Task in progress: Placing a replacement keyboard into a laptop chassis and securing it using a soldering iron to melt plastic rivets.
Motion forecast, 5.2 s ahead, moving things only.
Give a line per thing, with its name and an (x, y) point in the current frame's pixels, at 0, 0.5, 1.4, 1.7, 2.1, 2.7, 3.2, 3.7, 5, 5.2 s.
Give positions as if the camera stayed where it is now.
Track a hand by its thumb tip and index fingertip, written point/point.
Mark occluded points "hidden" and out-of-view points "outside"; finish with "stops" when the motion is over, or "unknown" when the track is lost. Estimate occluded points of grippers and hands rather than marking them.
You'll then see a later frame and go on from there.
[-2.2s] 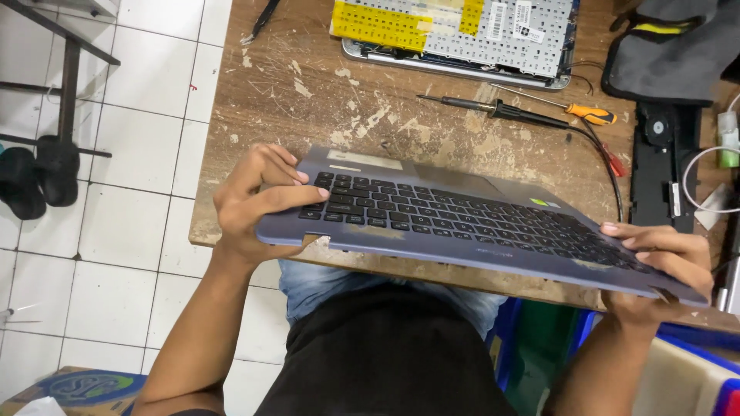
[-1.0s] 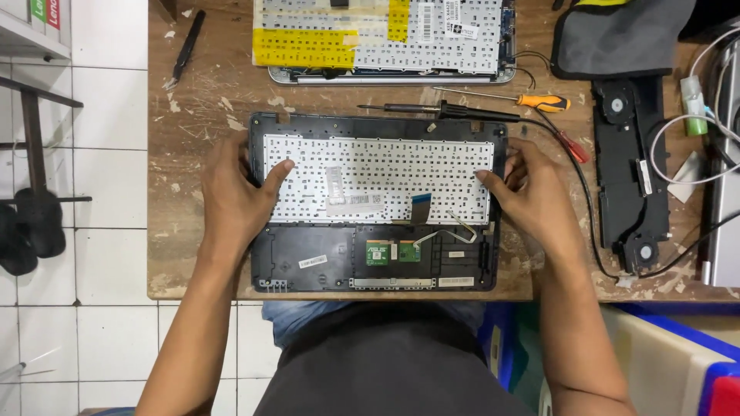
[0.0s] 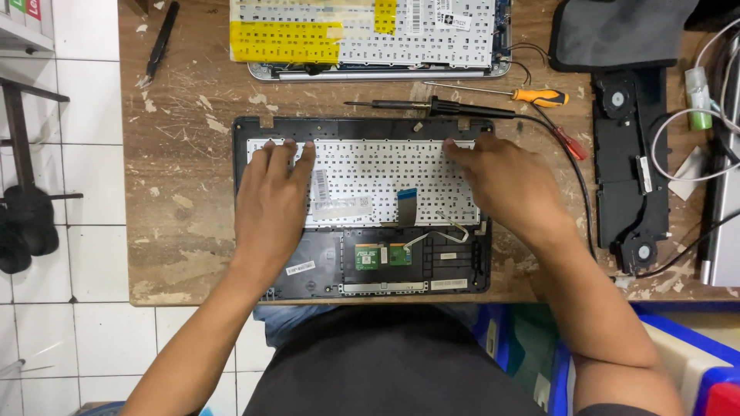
laptop top case with keyboard: (363, 208) (362, 203) (363, 206) (363, 206) (362, 201) (356, 207) (298, 216) (288, 217) (291, 204) (291, 204)
black soldering iron: (432, 106) (432, 106) (432, 106) (432, 106) (432, 106) (432, 106) (432, 106) (432, 106) (454, 100) (457, 99)
left hand: (294, 175)/(310, 153) (378, 212)/(332, 145) (397, 212)/(412, 186) (401, 211)/(411, 186) (416, 217)/(408, 187) (413, 227)/(411, 203) (365, 258)/(352, 211) (396, 290)/(388, 233) (396, 265)/(386, 215) (396, 266)/(387, 215)
right hand: (472, 169)/(449, 156) (457, 210)/(454, 166) (453, 214)/(448, 161) (455, 215)/(447, 159) (469, 219)/(450, 154) (460, 221)/(440, 150) (388, 216)/(375, 160) (419, 151)/(415, 135) (488, 122)/(485, 104) (487, 121)/(485, 104)

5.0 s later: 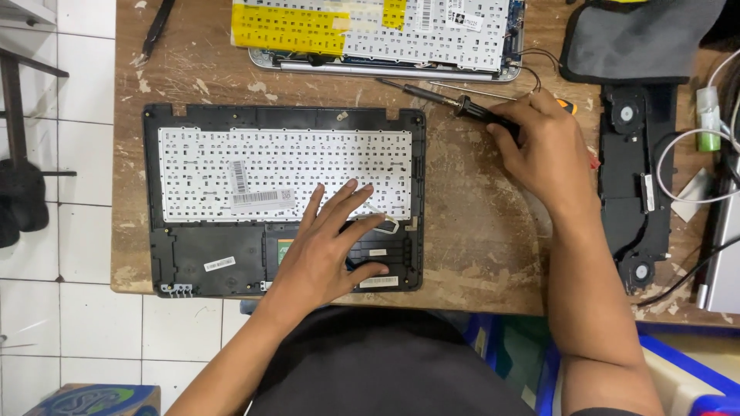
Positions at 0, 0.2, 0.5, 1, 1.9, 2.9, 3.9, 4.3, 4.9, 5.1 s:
left hand: (389, 271)/(383, 218) (389, 272)/(383, 218) (387, 271)/(383, 218) (389, 269)/(386, 216) (411, 272)/(402, 220) (428, 279)/(410, 223) (427, 277)/(410, 215) (425, 276)/(408, 212) (427, 273)/(407, 214) (431, 268)/(408, 204)
right hand: (494, 130)/(492, 112) (494, 130)/(493, 112) (494, 129)/(494, 111) (496, 125)/(497, 110) (411, 192)/(415, 190) (413, 207)/(418, 204) (418, 202)/(419, 197) (417, 188)/(420, 183) (415, 182)/(414, 173) (416, 182)/(412, 167)

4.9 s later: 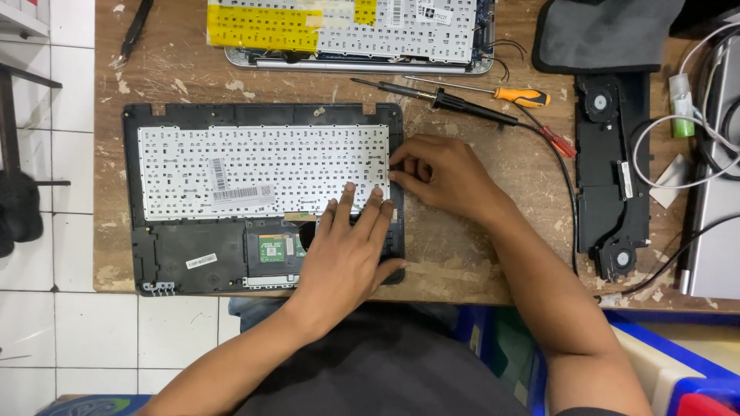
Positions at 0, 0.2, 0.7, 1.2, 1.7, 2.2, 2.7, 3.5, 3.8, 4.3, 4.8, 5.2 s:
left hand: (407, 264)/(385, 205) (411, 258)/(386, 196) (407, 244)/(388, 188) (408, 245)/(387, 184) (410, 244)/(387, 190) (412, 239)/(382, 173) (413, 238)/(386, 168) (402, 219)/(386, 175) (404, 231)/(388, 175) (406, 221)/(390, 166) (385, 197)/(389, 168) (386, 198)/(391, 175)
right hand: (393, 173)/(392, 165) (394, 173)/(390, 159) (399, 176)/(398, 176) (400, 177)/(393, 175) (399, 177)/(396, 177) (397, 173)/(397, 173) (398, 173)/(394, 169) (397, 177)/(390, 168) (396, 181)/(393, 172) (402, 161)/(397, 159) (405, 167)/(401, 164) (406, 172)/(402, 166)

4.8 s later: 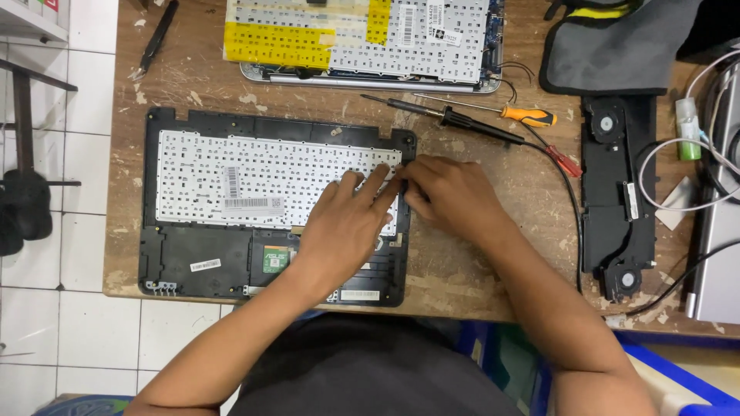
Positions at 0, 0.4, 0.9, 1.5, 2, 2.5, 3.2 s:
left hand: (390, 213)/(395, 184) (392, 213)/(397, 190) (385, 214)/(392, 188) (389, 217)/(396, 180) (393, 214)/(398, 180) (390, 221)/(396, 186) (388, 227)/(382, 167)
right hand: (411, 182)/(407, 179) (412, 188)/(408, 181) (411, 183)/(408, 179) (414, 176)/(409, 177) (415, 175)/(412, 178) (410, 177)/(400, 167) (406, 183)/(394, 166)

